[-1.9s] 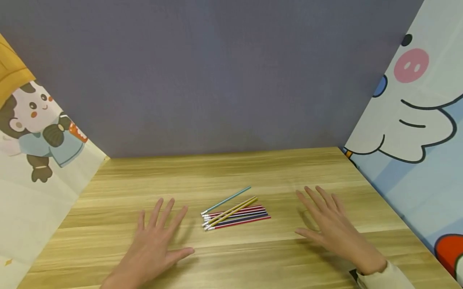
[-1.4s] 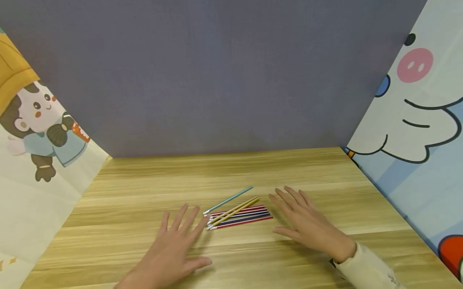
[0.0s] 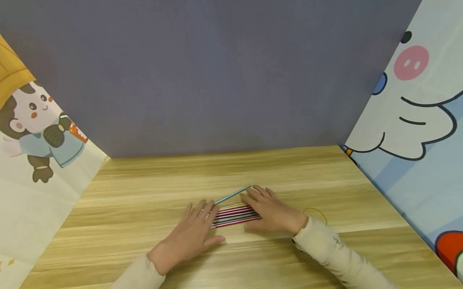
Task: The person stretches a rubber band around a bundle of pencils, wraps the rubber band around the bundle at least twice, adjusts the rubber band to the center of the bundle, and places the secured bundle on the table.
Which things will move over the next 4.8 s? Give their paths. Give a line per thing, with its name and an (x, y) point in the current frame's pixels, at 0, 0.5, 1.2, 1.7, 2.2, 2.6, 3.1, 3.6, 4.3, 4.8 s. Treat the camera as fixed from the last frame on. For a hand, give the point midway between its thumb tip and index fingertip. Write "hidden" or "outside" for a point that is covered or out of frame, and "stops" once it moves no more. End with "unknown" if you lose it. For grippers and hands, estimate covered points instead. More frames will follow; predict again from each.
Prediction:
bundle of colorful pencils: (234, 214) (235, 213) (237, 217) (239, 219) (240, 220) stops
left hand: (222, 224) (220, 223) (220, 222) (222, 228) (209, 201) (198, 196) (204, 197) (207, 199) (211, 198) (215, 204)
right hand: (244, 212) (246, 211) (254, 219) (256, 225) (268, 192) (274, 191) (273, 194) (266, 195) (269, 195) (266, 198)

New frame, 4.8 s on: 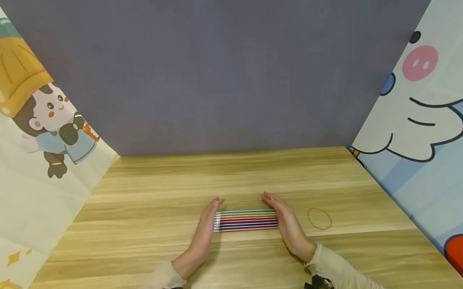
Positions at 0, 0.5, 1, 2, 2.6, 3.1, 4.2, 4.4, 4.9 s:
bundle of colorful pencils: (246, 221) (245, 220) (244, 220) (245, 223) (245, 225) (245, 226) (244, 235) (245, 227) (244, 225)
left hand: (220, 202) (225, 205) (230, 215) (238, 225) (233, 232) (234, 233) (250, 249) (254, 238) (255, 232)
right hand: (271, 197) (264, 197) (253, 211) (258, 225) (259, 231) (258, 233) (255, 230) (257, 202) (260, 188)

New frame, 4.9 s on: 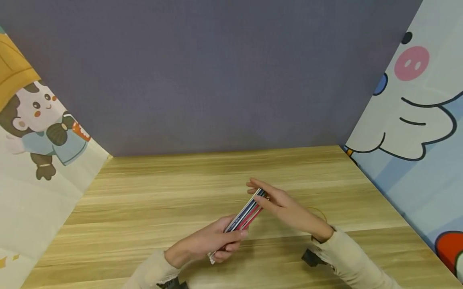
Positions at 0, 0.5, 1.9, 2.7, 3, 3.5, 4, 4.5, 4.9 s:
bundle of colorful pencils: (239, 226) (243, 240) (242, 239) (239, 236) (236, 232) (233, 226) (235, 229) (238, 234) (237, 235)
left hand: (250, 233) (259, 255) (258, 251) (256, 246) (253, 240) (251, 232) (253, 234) (256, 242) (255, 243)
right hand: (255, 188) (254, 182) (248, 193) (246, 198) (254, 190) (296, 200) (320, 210) (327, 218) (331, 206)

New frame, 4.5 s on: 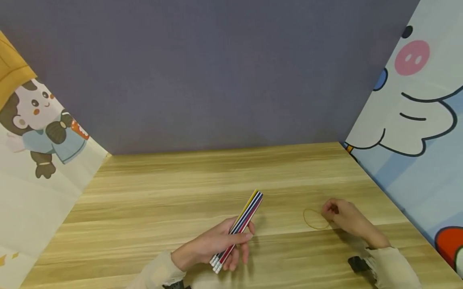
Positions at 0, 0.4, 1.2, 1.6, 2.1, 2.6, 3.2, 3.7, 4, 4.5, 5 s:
bundle of colorful pencils: (237, 230) (236, 231) (237, 232) (236, 231) (237, 232) (238, 236) (240, 240) (233, 229) (231, 223) stops
yellow rubber band: (316, 219) (321, 215) (337, 202) (325, 203) (311, 218) (289, 204) (266, 212) (256, 203) (252, 193) (252, 193) (253, 205)
left hand: (255, 238) (254, 240) (254, 240) (255, 240) (255, 242) (256, 244) (257, 254) (250, 239) (247, 230) stops
right hand: (326, 214) (330, 202) (335, 188) (325, 203) (304, 219) (279, 207) (263, 223) (267, 211) (267, 201) (266, 199) (259, 224)

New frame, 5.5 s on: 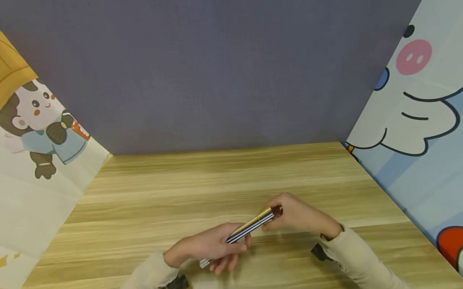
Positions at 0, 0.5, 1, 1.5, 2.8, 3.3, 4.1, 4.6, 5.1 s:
bundle of colorful pencils: (237, 236) (230, 229) (227, 222) (229, 220) (230, 223) (231, 228) (233, 228) (230, 224) (231, 222)
yellow rubber band: (260, 219) (253, 214) (252, 203) (250, 200) (255, 208) (255, 215) (254, 218) (252, 213) (250, 215)
left hand: (249, 251) (239, 237) (239, 233) (243, 232) (242, 234) (236, 233) (227, 233) (224, 230) (225, 228)
right hand: (264, 228) (255, 220) (258, 223) (255, 222) (254, 218) (261, 221) (261, 220) (257, 223) (252, 207)

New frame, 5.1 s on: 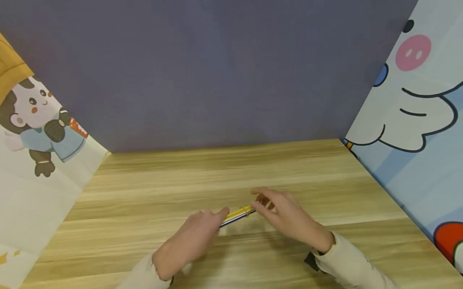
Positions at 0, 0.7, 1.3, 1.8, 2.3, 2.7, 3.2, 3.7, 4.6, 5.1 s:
bundle of colorful pencils: (230, 218) (231, 191) (233, 191) (236, 196) (242, 208) (247, 213) (244, 208) (240, 199) (235, 196) (242, 201)
yellow rubber band: (249, 211) (257, 185) (258, 189) (262, 192) (268, 205) (269, 210) (271, 206) (268, 194) (264, 193) (262, 199)
left hand: (224, 225) (212, 181) (208, 178) (226, 196) (239, 210) (244, 217) (240, 211) (230, 199) (223, 187) (223, 182)
right hand: (251, 204) (266, 185) (268, 187) (274, 192) (280, 207) (282, 210) (279, 187) (276, 191) (270, 190) (262, 196)

